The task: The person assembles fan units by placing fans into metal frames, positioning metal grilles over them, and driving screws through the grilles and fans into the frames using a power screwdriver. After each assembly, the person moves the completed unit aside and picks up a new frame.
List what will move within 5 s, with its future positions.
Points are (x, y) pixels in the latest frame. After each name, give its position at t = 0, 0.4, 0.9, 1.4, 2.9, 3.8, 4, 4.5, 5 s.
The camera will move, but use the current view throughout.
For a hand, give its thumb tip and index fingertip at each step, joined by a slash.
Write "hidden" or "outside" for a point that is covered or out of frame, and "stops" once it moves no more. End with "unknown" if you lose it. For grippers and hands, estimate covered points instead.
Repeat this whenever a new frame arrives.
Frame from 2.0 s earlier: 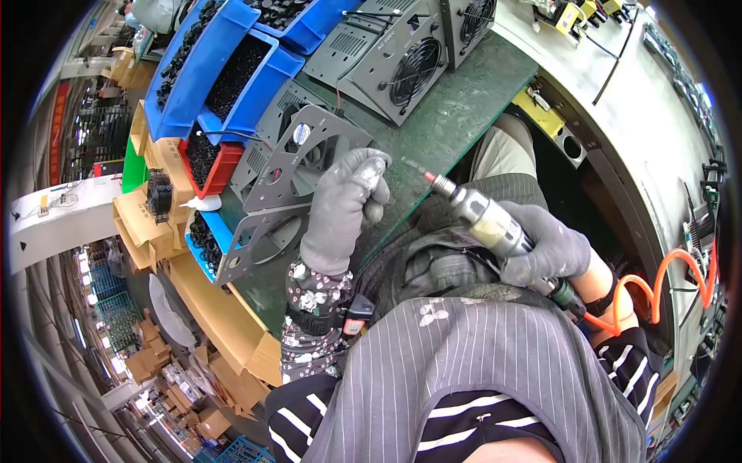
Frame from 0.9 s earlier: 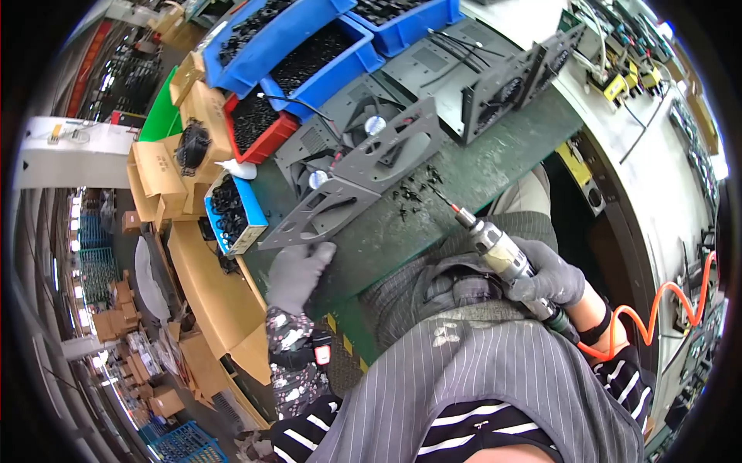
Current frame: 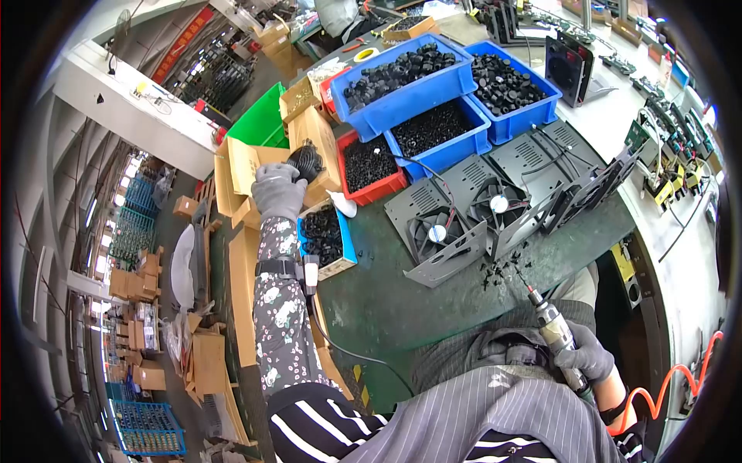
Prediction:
pneumatic screwdriver with orange hose: (556, 333) (562, 338) (589, 332) (590, 321) (592, 279) stops
black square fan with cable: (499, 205) (499, 205) (499, 205) (499, 205) (499, 205) (496, 193) (514, 215) (516, 227) (516, 227)
round black wire grille: hidden hidden (500, 293) (527, 266) (528, 231) stops
small black screw: (517, 271) (523, 272) (553, 258) (546, 248) (546, 206) (550, 210) (551, 211) (552, 213) (549, 207)
left hand: (302, 182)/(292, 173) (276, 152)/(271, 150) (498, 271)/(498, 266) (524, 263)/(522, 254) (522, 285)/(539, 264) (497, 180)/(493, 192) (517, 194)/(513, 206) (516, 211)/(508, 218) (515, 214)/(512, 218)
right hand: (558, 362)/(546, 335) (556, 361)/(548, 339) (591, 362)/(572, 329) (594, 353)/(574, 324) (604, 307)/(576, 278) (596, 316)/(576, 285) (595, 316)/(575, 286) (600, 311)/(576, 287) (599, 308)/(575, 285)

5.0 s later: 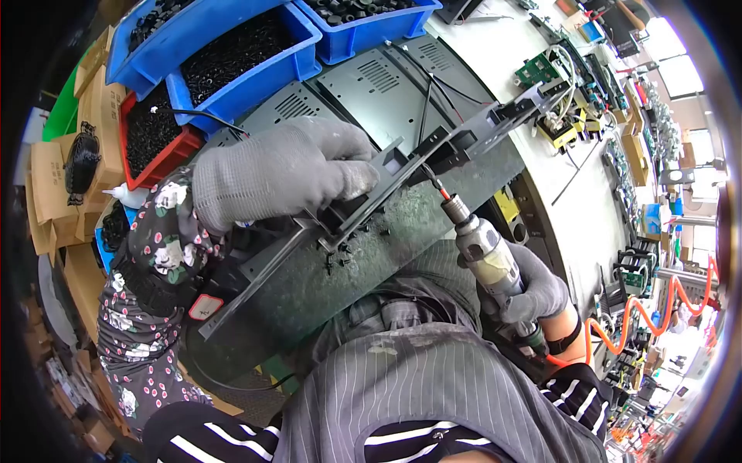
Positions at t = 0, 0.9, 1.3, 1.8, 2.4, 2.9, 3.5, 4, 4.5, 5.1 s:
pneumatic screwdriver with orange hose: (490, 263) (460, 283) (461, 285) (453, 293) (459, 289) (454, 297) (464, 219) (437, 188) (499, 286) (439, 304)
gray L-shaped metal frame: (373, 194) (373, 194) (373, 194) (373, 194) (373, 194) (373, 194) (356, 219) (363, 211) (392, 218) (385, 191)
round black wire grille: (383, 203) (383, 203) (383, 203) (383, 203) (383, 203) (383, 203) (355, 224) (363, 225) (448, 257) (427, 221)
small black screw: hidden hidden hidden (371, 230) (372, 230) (395, 235) outside outside (304, 112) (343, 227)
left hand: (364, 182)/(359, 184) (346, 270)/(343, 256) (390, 240)/(390, 222) (386, 237)/(381, 224) (385, 238)/(385, 225) (396, 265)/(402, 246) (388, 287)/(342, 223) (368, 268)/(357, 227) (362, 243)/(318, 181) (368, 220)/(336, 200)
right hand: (512, 318)/(462, 260) (468, 308)/(439, 275) (467, 309)/(437, 276) (459, 326)/(442, 296) (464, 323)/(450, 288) (462, 335)/(439, 296) (464, 305)/(427, 171) (434, 271)/(405, 143) (487, 346)/(455, 276) (451, 347)/(416, 291)

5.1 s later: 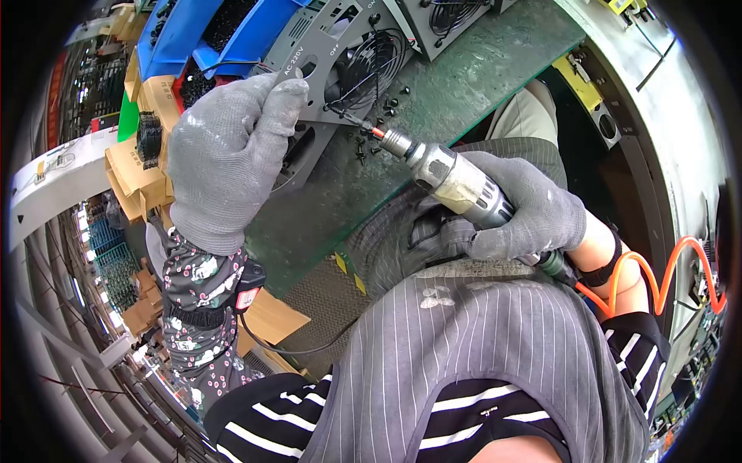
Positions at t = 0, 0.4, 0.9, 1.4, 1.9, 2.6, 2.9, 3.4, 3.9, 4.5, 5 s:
pneumatic screwdriver with orange hose: (464, 189) (457, 187) (453, 192) (443, 205) (514, 195) (510, 185) (512, 187) (502, 215) (484, 215) (456, 188) (454, 187)
gray L-shaped metal frame: (330, 58) (329, 56) (328, 59) (330, 60) (330, 58) (330, 58) (330, 58) (330, 58) (330, 58) (342, 41) (346, 41)
small black screw: (335, 110) (328, 110) (315, 106) (313, 105) (312, 106) (312, 106) (312, 106) (312, 106) (312, 106) hidden hidden
small black screw: hidden hidden hidden hidden hidden hidden hidden (388, 142) (377, 146) (359, 115) (363, 115)
left hand: (299, 87)/(288, 83) (296, 86)/(286, 84) (298, 77)/(289, 85) (299, 79)/(281, 73) (290, 124)/(261, 92) (392, 127)/(377, 102) (400, 113)/(389, 99) (374, 132)/(390, 133) (374, 151)/(371, 148) (341, 61)/(298, 89) (350, 52)/(318, 97)
right hand: (476, 248)/(441, 175) (467, 248)/(435, 179) (467, 260)/(429, 186) (461, 273)/(415, 209) (515, 249)/(487, 185) (506, 231)/(494, 178) (506, 228)/(495, 180) (522, 281)/(478, 215) (492, 275)/(468, 219) (450, 228)/(438, 188) (446, 228)/(439, 193)

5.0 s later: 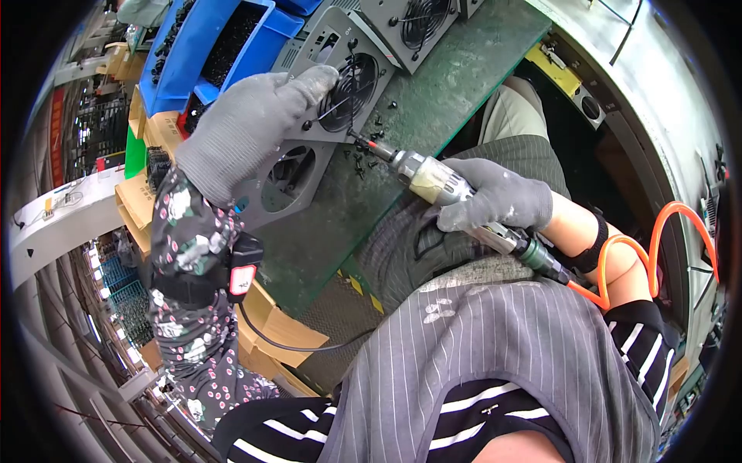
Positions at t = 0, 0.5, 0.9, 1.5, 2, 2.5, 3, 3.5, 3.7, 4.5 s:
pneumatic screwdriver with orange hose: (445, 189) (502, 182) (508, 183) (505, 181) (509, 189) (508, 185) (507, 184) (490, 138) (482, 138) (477, 127)
gray L-shaped metal frame: (327, 67) (318, 82) (318, 82) (318, 82) (318, 82) (318, 82) (318, 82) (318, 82) (327, 73) (329, 72)
small black screw: hidden hidden hidden hidden (414, 135) (414, 133) (417, 138) (383, 74) stops
left hand: (330, 77)/(309, 121) (392, 122)/(381, 107) (403, 134)/(394, 117) (402, 112)/(384, 95) (415, 133)/(410, 122) (412, 135)/(412, 121) (415, 137)/(418, 124) (314, 34)/(266, 26) (328, 36)/(299, 53) (336, 35)/(311, 62)
right hand: (440, 228)/(433, 197) (505, 222)/(488, 191) (511, 218)/(494, 188) (505, 217)/(489, 187) (512, 230)/(496, 196) (509, 223)/(495, 196) (511, 225)/(498, 186) (494, 182)/(471, 136) (481, 177)/(464, 137) (475, 152)/(460, 143)

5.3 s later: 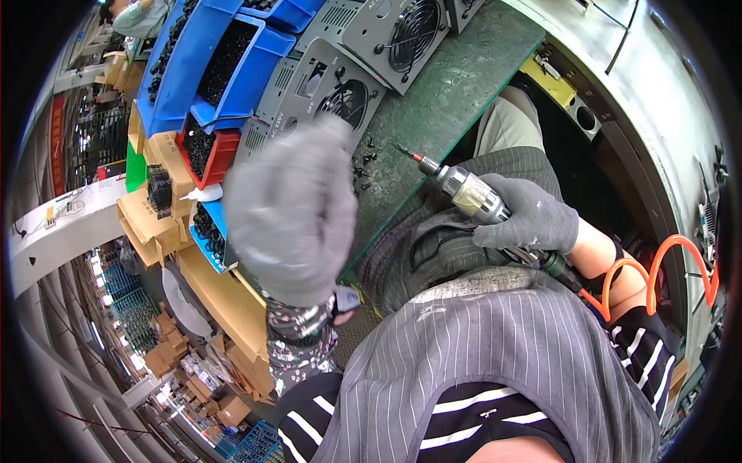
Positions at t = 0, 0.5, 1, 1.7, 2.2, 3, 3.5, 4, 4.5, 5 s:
pneumatic screwdriver with orange hose: (478, 200) (472, 205) (468, 208) (434, 257) (416, 279) (410, 236) (394, 237) (388, 234) (393, 238) (400, 249)
gray L-shaped metal frame: (261, 209) (261, 209) (261, 209) (261, 209) (261, 209) (283, 183) (279, 184) (266, 198) stops
black square fan with cable: (275, 190) (275, 190) (275, 190) (275, 190) (275, 190) (271, 174) (263, 177) (265, 192) (273, 200) (273, 200)
small black screw: hidden hidden hidden hidden (325, 229) (289, 171) (292, 169) (300, 167) (300, 176) (297, 197)
left hand: (337, 145)/(327, 118) (360, 204)/(360, 188) (355, 191)/(352, 188) (314, 218)/(316, 198) (307, 234)/(317, 214) (275, 233)/(260, 222) (280, 201)/(269, 200) (255, 200)/(266, 187) (314, 265)/(345, 257) (280, 201)/(307, 171)
right hand: (480, 238)/(474, 199) (469, 247)/(463, 204) (467, 250)/(459, 206) (445, 311)/(424, 257) (428, 330)/(405, 276) (413, 295)/(398, 226) (395, 296)/(386, 222) (394, 304)/(392, 229) (398, 302)/(392, 232) (413, 312)/(392, 250)

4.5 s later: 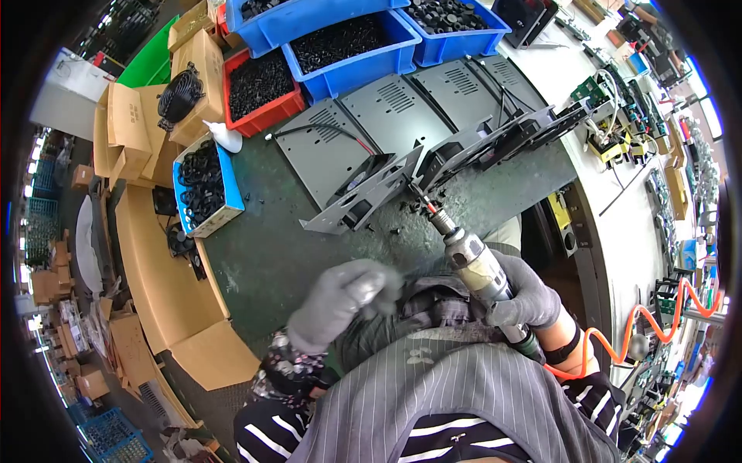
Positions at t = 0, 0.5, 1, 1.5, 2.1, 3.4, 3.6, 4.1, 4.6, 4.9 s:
pneumatic screwdriver with orange hose: (482, 273) (486, 284) (495, 290) (488, 292) (479, 300) (492, 278) (486, 271) (478, 269) stops
black square fan with cable: (363, 185) (363, 185) (363, 185) (363, 185) (363, 185) (363, 185) (363, 185) (342, 165) (336, 166) (348, 178)
round black wire grille: hidden hidden hidden hidden (95, 99) (390, 208) (388, 206) (377, 195) stops
small black screw: (413, 185) (414, 201) (422, 210) (426, 224) (431, 239) (412, 175) (408, 174) (413, 173) (417, 176) (419, 177)
left hand: (383, 274)/(394, 279) (394, 195)/(422, 185) (307, 286)/(296, 258) (187, 112)/(179, 96) (82, 122)/(84, 114) (364, 250)/(374, 221) (360, 249)/(371, 222) (343, 202)/(342, 179) (330, 176)/(328, 179) (332, 187)/(333, 194)
right hand: (494, 321)/(457, 271) (500, 332)/(459, 285) (510, 331)/(470, 290) (488, 328)/(463, 291) (476, 330)/(457, 302) (504, 327)/(464, 270) (496, 319)/(459, 268) (495, 318)/(459, 270) (485, 326)/(459, 271) (489, 325)/(458, 274)

